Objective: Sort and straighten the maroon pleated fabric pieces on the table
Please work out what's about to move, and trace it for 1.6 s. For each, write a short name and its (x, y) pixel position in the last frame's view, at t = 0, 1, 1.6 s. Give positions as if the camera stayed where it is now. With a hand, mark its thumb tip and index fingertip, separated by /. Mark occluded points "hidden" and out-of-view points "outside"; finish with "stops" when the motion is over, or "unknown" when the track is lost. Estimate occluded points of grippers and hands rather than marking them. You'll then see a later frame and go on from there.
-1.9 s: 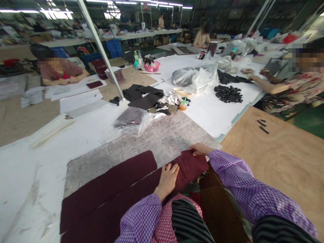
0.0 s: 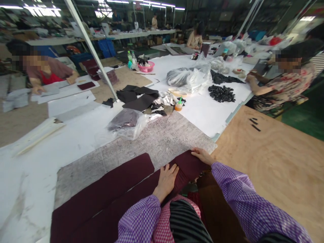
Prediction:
right hand: (190, 152)/(191, 154) (191, 151)/(192, 152) (181, 159)/(181, 150)

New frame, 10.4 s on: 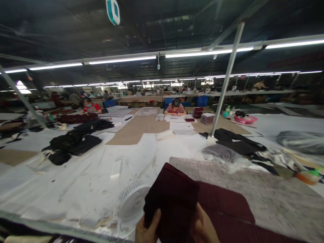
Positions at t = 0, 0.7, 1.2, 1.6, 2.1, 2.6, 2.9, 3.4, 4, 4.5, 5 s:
stack of maroon fabric pieces: (172, 202) (198, 228) (209, 231) (207, 218) (206, 218) (201, 215) (201, 215) (200, 213) (200, 216) stops
left hand: (162, 207)/(163, 210) (189, 211)/(190, 200) (203, 218)/(204, 202) (202, 211)/(202, 198) (200, 206)/(197, 192) (194, 204)/(195, 194) (197, 207)/(198, 198) (195, 204)/(198, 197) (196, 207)/(196, 198) (194, 209)/(194, 196) (189, 210)/(191, 204)
right hand: (200, 216)/(182, 196) (201, 203)/(203, 188) (223, 221)/(220, 204) (224, 209)/(221, 207) (219, 204)/(219, 203) (218, 205)/(215, 195) (209, 203)/(205, 194) (211, 200)/(212, 194) (211, 203)/(208, 200) (211, 203)/(211, 194) (217, 211)/(214, 194)

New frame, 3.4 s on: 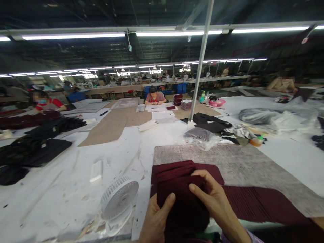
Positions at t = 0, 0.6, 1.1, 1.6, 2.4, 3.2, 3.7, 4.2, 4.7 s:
left hand: (175, 190)/(178, 182) (176, 194)/(177, 184) (175, 195)/(175, 182) (171, 197)/(173, 190) (171, 190)/(172, 181) (158, 181)/(163, 169) (153, 180)/(161, 171) (152, 180)/(159, 172) (172, 195)/(168, 176)
right hand: (190, 183)/(191, 176) (190, 185)/(187, 182) (190, 185)/(190, 176) (195, 192)/(192, 175) (187, 195)/(184, 187) (190, 190)/(189, 192) (191, 191)/(186, 188) (188, 190)/(182, 183) (187, 190)/(181, 185)

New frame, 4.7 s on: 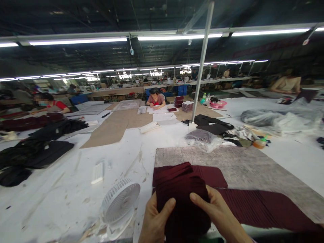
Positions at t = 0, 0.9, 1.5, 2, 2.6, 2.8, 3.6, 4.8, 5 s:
stack of maroon fabric pieces: (182, 200) (182, 205) (183, 204) (184, 204) (182, 210) (181, 211) (181, 206) (189, 206) (188, 198)
left hand: (175, 198)/(170, 178) (174, 200)/(174, 185) (164, 196)/(166, 188) (157, 194)/(165, 187) (173, 201)/(176, 197) (172, 201)/(174, 196) (160, 190)/(168, 182) (168, 183)/(166, 200) (156, 177)/(158, 190)
right hand: (190, 193)/(184, 187) (191, 189)/(186, 184) (192, 187)/(187, 181) (192, 185)/(187, 180) (197, 194)/(196, 179) (197, 195)/(196, 182) (189, 199)/(190, 203) (202, 204)/(207, 206) (208, 203)/(210, 206)

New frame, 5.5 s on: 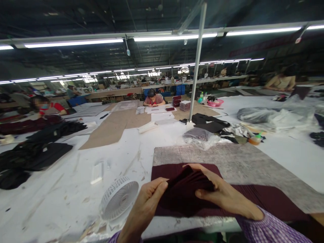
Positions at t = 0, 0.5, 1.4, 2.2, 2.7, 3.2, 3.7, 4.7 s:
stack of maroon fabric pieces: (186, 191) (188, 195) (176, 183) (182, 180) (209, 176) (263, 195) (263, 202) (273, 199)
left hand: (168, 181)/(173, 192) (166, 176)/(169, 189) (172, 181)/(171, 172) (177, 179)/(173, 177) (201, 177)/(196, 177) (215, 175)/(212, 177) (246, 183)/(249, 185) (256, 196)/(268, 195)
right hand: (195, 193)/(186, 177) (190, 194)/(181, 183) (180, 179)/(179, 174) (192, 175)/(193, 172) (223, 165)/(219, 169) (274, 168)/(275, 174) (268, 186)/(268, 186) (267, 186)/(267, 186)

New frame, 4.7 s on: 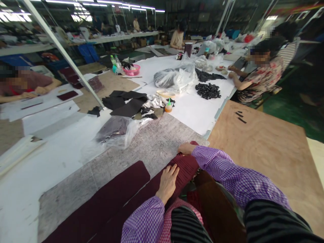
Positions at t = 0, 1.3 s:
right hand: (179, 155)/(179, 153) (187, 147)/(187, 145)

